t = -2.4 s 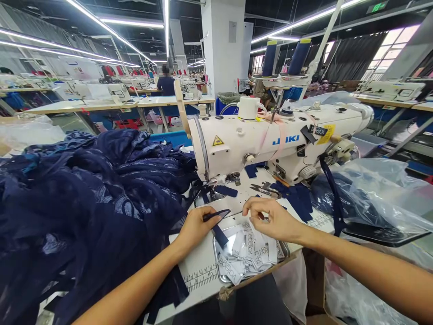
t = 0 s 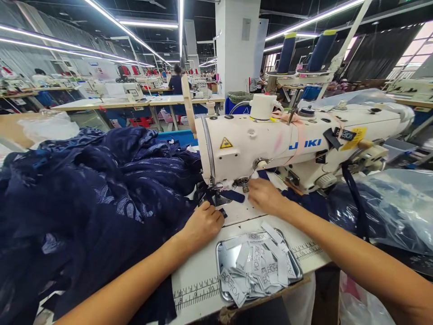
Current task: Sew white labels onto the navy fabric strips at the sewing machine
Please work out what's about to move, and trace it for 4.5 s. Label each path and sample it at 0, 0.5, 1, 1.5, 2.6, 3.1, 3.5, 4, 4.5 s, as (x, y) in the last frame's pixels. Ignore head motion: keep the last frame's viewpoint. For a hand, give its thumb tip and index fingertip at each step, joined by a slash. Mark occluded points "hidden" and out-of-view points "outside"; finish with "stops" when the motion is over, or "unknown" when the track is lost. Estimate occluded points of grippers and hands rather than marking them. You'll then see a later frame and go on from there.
flat navy fabric piece: hidden (222, 202) (227, 204) (220, 199) (225, 202) (233, 209) (270, 222) hidden hidden
left hand: (219, 217)/(216, 222) (215, 220)/(213, 226) (214, 221)/(212, 228) (213, 221)/(212, 227) (213, 221)/(212, 225) (210, 221)/(211, 225) (210, 216)/(211, 223) stops
right hand: (249, 192)/(244, 196) (231, 204)/(226, 201) (226, 213)/(230, 215) (225, 209)/(223, 211) (231, 210)/(223, 213) (234, 204)/(232, 210) (267, 214)/(264, 221) (291, 190)/(288, 190) (275, 184)/(275, 188)

